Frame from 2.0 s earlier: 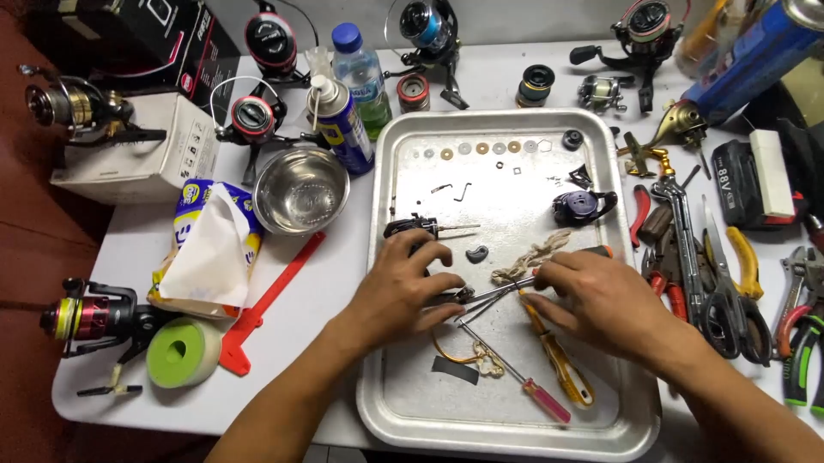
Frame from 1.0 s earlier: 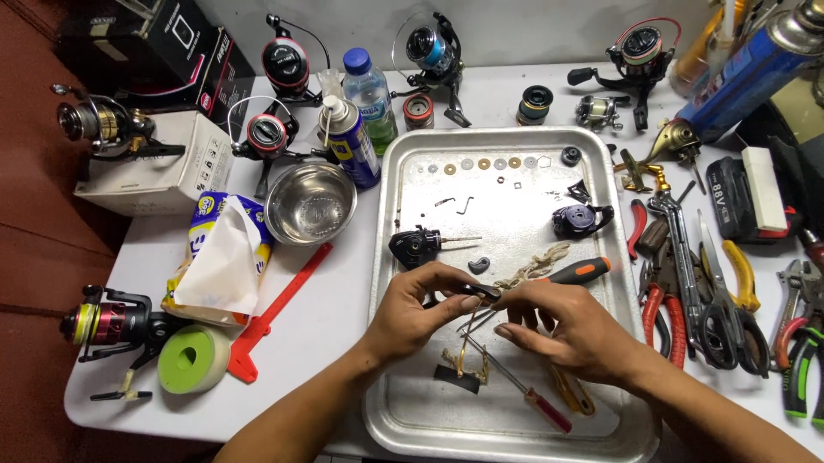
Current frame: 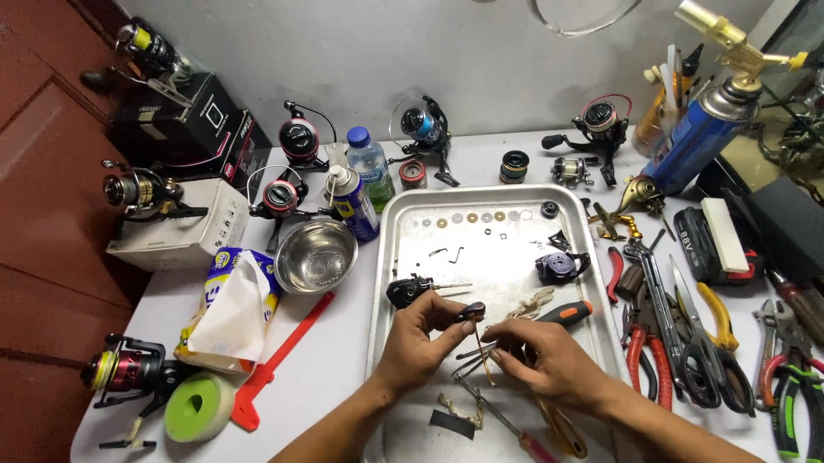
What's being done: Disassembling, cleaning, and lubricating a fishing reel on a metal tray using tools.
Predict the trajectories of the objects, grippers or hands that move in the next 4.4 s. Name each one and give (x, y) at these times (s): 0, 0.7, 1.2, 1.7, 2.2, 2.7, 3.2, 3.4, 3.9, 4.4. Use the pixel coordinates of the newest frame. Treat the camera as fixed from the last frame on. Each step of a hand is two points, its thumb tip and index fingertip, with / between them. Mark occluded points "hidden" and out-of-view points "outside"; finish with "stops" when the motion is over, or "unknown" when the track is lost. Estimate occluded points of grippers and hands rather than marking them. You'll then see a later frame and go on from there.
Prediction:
gold bail wire with black arm: (478, 337) (469, 339) (459, 336) (455, 333) (456, 334) (457, 332) (461, 330) (463, 329) (467, 315) (485, 319)
left hand: (474, 326)/(464, 314) (467, 323)/(458, 313) (462, 313)/(452, 304) (461, 313)/(451, 303) (460, 313)/(452, 304) (461, 314)/(453, 304) (465, 316)/(457, 307) (464, 315)/(456, 308) (462, 316)/(448, 310) (473, 332)/(468, 315)
right hand: (491, 351)/(479, 336) (492, 351)/(479, 338) (604, 377)/(587, 350) unknown

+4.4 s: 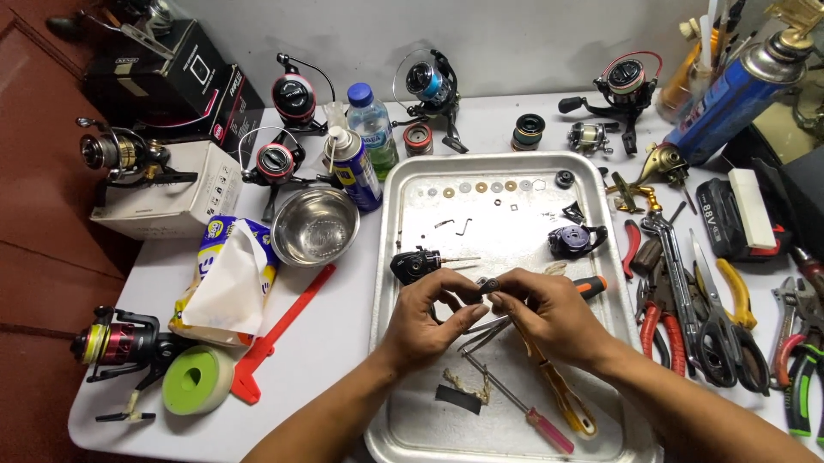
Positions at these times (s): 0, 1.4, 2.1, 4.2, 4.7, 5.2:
gold bail wire with black arm: (496, 293) (502, 283) (505, 286) (518, 276) stops
left hand: (483, 307)/(478, 289) (476, 290)/(477, 275) (477, 294)/(473, 283) unknown
right hand: (496, 297)/(484, 291) (515, 280)/(498, 268) (510, 288)/(498, 274) (529, 283)/(519, 274) stops

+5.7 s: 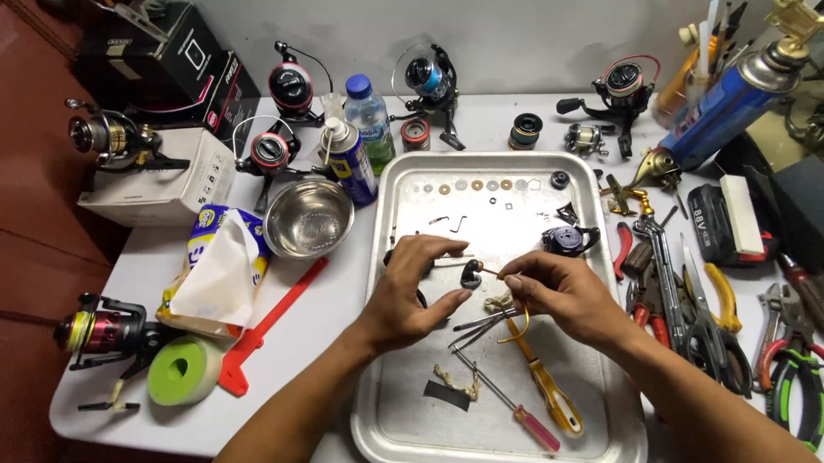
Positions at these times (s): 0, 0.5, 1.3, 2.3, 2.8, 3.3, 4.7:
gold bail wire with black arm: (500, 278) (496, 285) (481, 287) (476, 296) (485, 290) (483, 293) (503, 326)
left hand: (467, 293)/(464, 243) (466, 289)/(468, 263) (466, 302)/(463, 250) (465, 300)/(456, 256) (465, 299)/(465, 255) (461, 297)/(468, 256) (482, 322)/(485, 308)
right hand: (510, 282)/(499, 274) (502, 286)/(488, 275) (529, 268)/(498, 271) (512, 283)/(499, 284) (527, 281)/(525, 304) (535, 268)/(534, 302) (502, 323)/(488, 340)

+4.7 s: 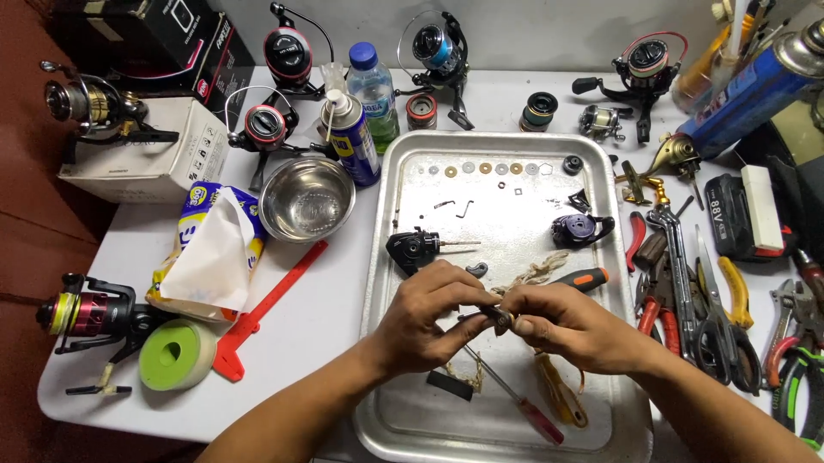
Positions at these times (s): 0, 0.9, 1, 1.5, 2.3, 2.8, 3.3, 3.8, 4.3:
gold bail wire with black arm: (515, 322) (510, 318) (509, 317) (515, 330) (513, 323) (516, 303) (485, 283) (421, 282) (410, 296)
left hand: (494, 317)/(498, 302) (495, 320)/(482, 319) (496, 321)/(487, 318) (515, 356)/(492, 317) (506, 344)/(502, 291) (493, 310)/(497, 274) (459, 267)/(460, 254) (428, 261)/(425, 242) (442, 291)/(453, 271)
right hand: (514, 318)/(497, 334) (515, 320)/(504, 302) (514, 317)/(503, 301) (516, 314)/(492, 320) (514, 310)/(509, 336) (514, 286)/(497, 304) (509, 233)/(493, 220) (347, 162)/(374, 130) (335, 158)/(363, 129)

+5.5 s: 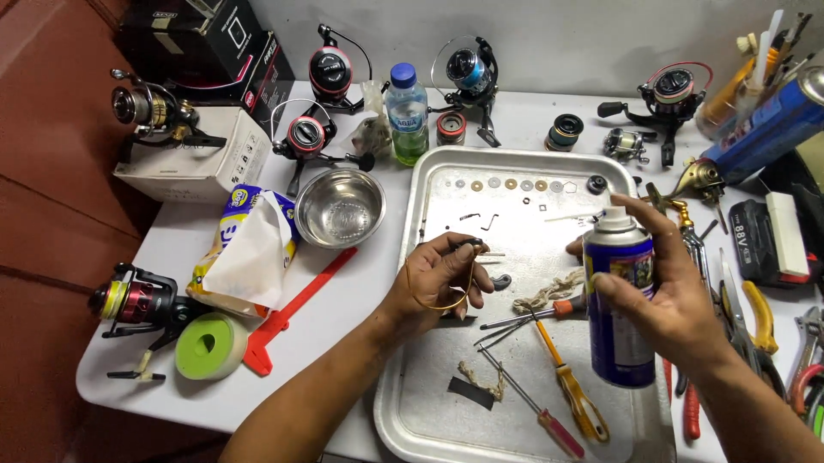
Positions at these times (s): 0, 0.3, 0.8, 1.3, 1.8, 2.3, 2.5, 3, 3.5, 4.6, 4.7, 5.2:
gold bail wire with black arm: (444, 286) (452, 291) (465, 319) (486, 261) (463, 246) stops
blue WD-40 spray can: (621, 298) (596, 301) (571, 339) (577, 326) (626, 265) (593, 266) (614, 271) (659, 254) (679, 246) (625, 271) (624, 262) (630, 291)
left hand: (470, 250)/(481, 253) (484, 260)/(495, 267) (515, 320)/(517, 283) (491, 286)/(509, 265) (459, 243)/(475, 260) (452, 242)/(469, 259) (449, 241)/(466, 255) (453, 243)/(466, 257) (451, 241)/(467, 255) (450, 238)/(463, 254) stops
right hand: (602, 286)/(617, 200) (565, 307)/(585, 229) (554, 343)/(537, 239) (560, 295)/(560, 226) (654, 210)/(620, 207) (623, 227)/(606, 213) (644, 218)/(620, 217) (679, 195)/(627, 212) (724, 195)/(649, 206) (626, 249)/(618, 228) (632, 249)/(641, 202) (598, 299)/(625, 213)

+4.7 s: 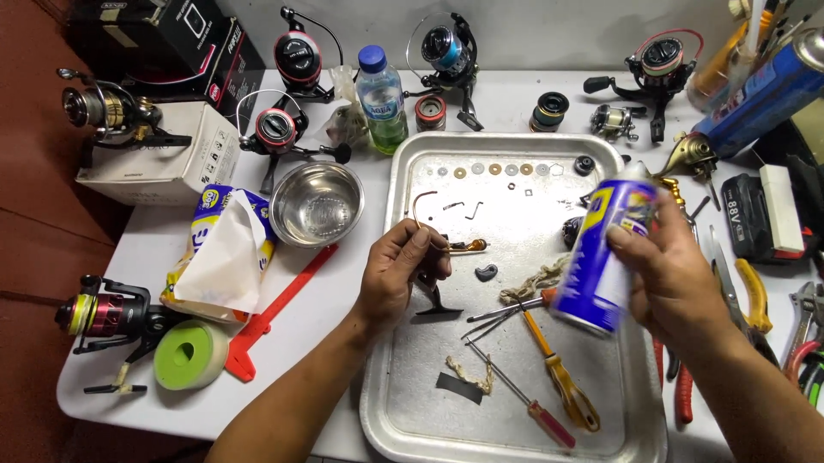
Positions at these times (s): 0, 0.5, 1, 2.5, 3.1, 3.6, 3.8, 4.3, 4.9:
gold bail wire with black arm: (435, 242) (439, 243) (442, 246) (446, 249) (447, 249) (449, 249) (448, 249) (452, 252) (453, 253)
blue WD-40 spray can: (606, 251) (611, 285) (576, 281) (575, 284) (575, 283) (576, 284) (580, 282) (571, 286) (569, 286)
left hand: (425, 234)/(442, 247) (420, 234)/(438, 248) (425, 237)/(444, 249) (429, 240)/(446, 256) (430, 240)/(447, 256) (430, 241)/(447, 257) (429, 241)/(446, 256) (454, 274)/(458, 287) (455, 277)/(459, 286)
right hand: (616, 236)/(626, 184) (581, 290)/(607, 198) (550, 301)/(555, 249) (551, 304)/(546, 254) (549, 299)/(548, 254) (550, 300)/(548, 253) (552, 300)/(556, 248) (553, 311)/(543, 258) (557, 307)/(540, 260)

